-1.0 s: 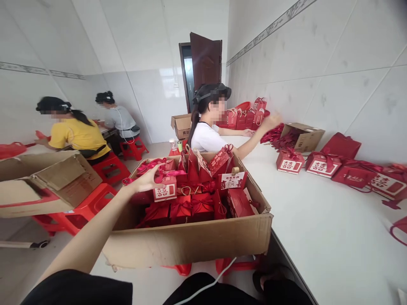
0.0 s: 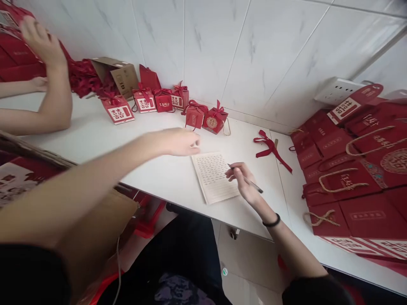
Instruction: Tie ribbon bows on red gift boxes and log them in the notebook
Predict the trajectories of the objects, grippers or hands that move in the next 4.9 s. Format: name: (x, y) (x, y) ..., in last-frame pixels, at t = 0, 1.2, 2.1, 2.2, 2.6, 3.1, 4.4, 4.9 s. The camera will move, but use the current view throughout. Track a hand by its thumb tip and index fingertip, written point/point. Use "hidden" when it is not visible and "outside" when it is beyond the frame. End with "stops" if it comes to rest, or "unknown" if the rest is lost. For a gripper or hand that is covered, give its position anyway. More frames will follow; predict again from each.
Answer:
black and clear pen: (249, 181) (245, 177) (245, 176) (249, 172) (254, 172) (237, 170) stops
red gift box with gold rope handle: (215, 120) (215, 120) (215, 120) (215, 120) (215, 120) (215, 120) (229, 155) (227, 147)
left hand: (194, 146)/(191, 147) (220, 155)/(216, 160) (219, 155)/(216, 160) (219, 155)/(216, 160) (218, 156)/(217, 162) (195, 137)/(193, 131) (225, 161)/(223, 131) (221, 153)/(210, 128)
right hand: (235, 168)/(232, 171) (223, 174)/(231, 181) (226, 175)/(235, 181) (229, 173)/(239, 179) (245, 161)/(246, 160) (245, 162)/(240, 155) (251, 153)/(244, 156) (244, 160)/(241, 159)

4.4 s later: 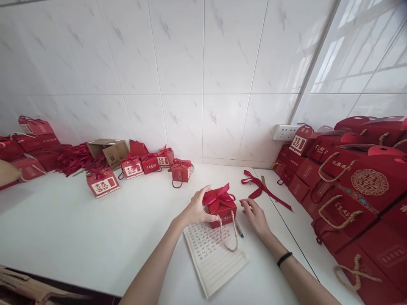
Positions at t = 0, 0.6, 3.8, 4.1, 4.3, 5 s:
black and clear pen: (238, 228) (238, 228) hidden (242, 220) (248, 224) (247, 240)
red gift box with gold rope handle: (221, 208) (217, 198) hidden hidden hidden hidden
left hand: (218, 217)/(210, 183) (212, 208)/(197, 182) unknown
right hand: (243, 200)/(238, 203) (239, 210)/(237, 208) unknown

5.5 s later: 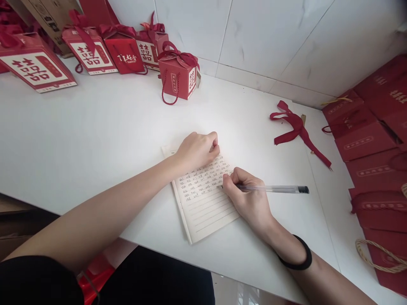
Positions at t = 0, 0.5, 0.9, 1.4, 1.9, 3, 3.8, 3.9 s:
black and clear pen: (266, 188) (263, 187) (263, 187) (262, 187) (286, 173) (222, 157) hidden hidden
red gift box with red cord handle: (179, 76) (179, 76) (179, 76) (179, 76) (179, 76) (173, 73) (160, 260) hidden
left hand: (215, 148)/(214, 150) (214, 148)/(214, 151) (214, 148)/(214, 151) (214, 148)/(214, 151) (213, 153)/(213, 155) (182, 79)/(151, 55) unknown
right hand: (225, 177)/(241, 192) (226, 179)/(241, 191) (227, 178)/(241, 190) (226, 178)/(242, 191) (253, 151)/(256, 162) (250, 151)/(243, 140) unknown

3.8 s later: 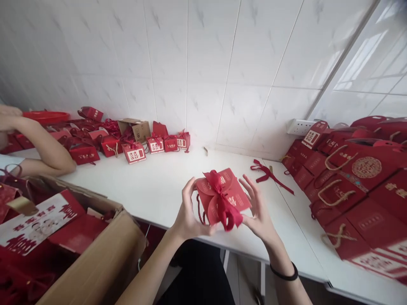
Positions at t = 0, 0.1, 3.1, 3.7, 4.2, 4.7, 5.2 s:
black and clear pen: hidden hidden hidden hidden (237, 191) (250, 201) (253, 200)
red gift box with red cord handle: (221, 197) (222, 215) hidden hidden hidden hidden hidden
left hand: (218, 218)/(194, 176) (214, 241)/(192, 187) unknown
right hand: (238, 213)/(244, 179) (233, 237)/(242, 187) unknown

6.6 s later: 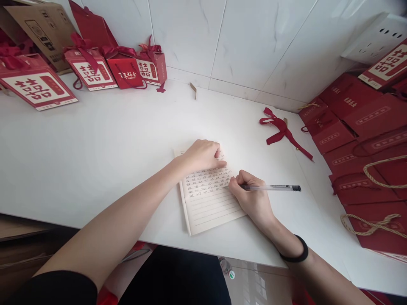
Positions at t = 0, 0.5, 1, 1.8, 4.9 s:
black and clear pen: (264, 187) (267, 186) (268, 187) (286, 178) (232, 163)
left hand: (223, 164)/(214, 160) (224, 164)/(214, 160) (223, 164)/(214, 160) (221, 162)/(215, 162) (211, 188)/(207, 187)
right hand: (233, 180)/(246, 190) (234, 179)/(246, 191) (235, 181)/(248, 191) (256, 155)/(260, 169) unknown

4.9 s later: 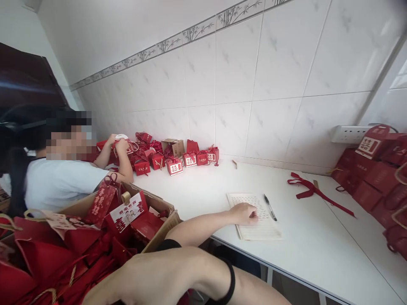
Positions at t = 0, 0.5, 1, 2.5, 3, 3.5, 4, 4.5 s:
red gift box with double-happiness label: (174, 166) (174, 166) (174, 166) (193, 159) (266, 177) (259, 183) (261, 188) (261, 188)
left hand: (257, 220)/(255, 220) (256, 216)/(253, 217) (253, 202)/(251, 205) (201, 163)/(186, 158) (267, 189)/(249, 166) (252, 194)/(249, 167) (254, 186)/(254, 173) (252, 184)/(245, 186)

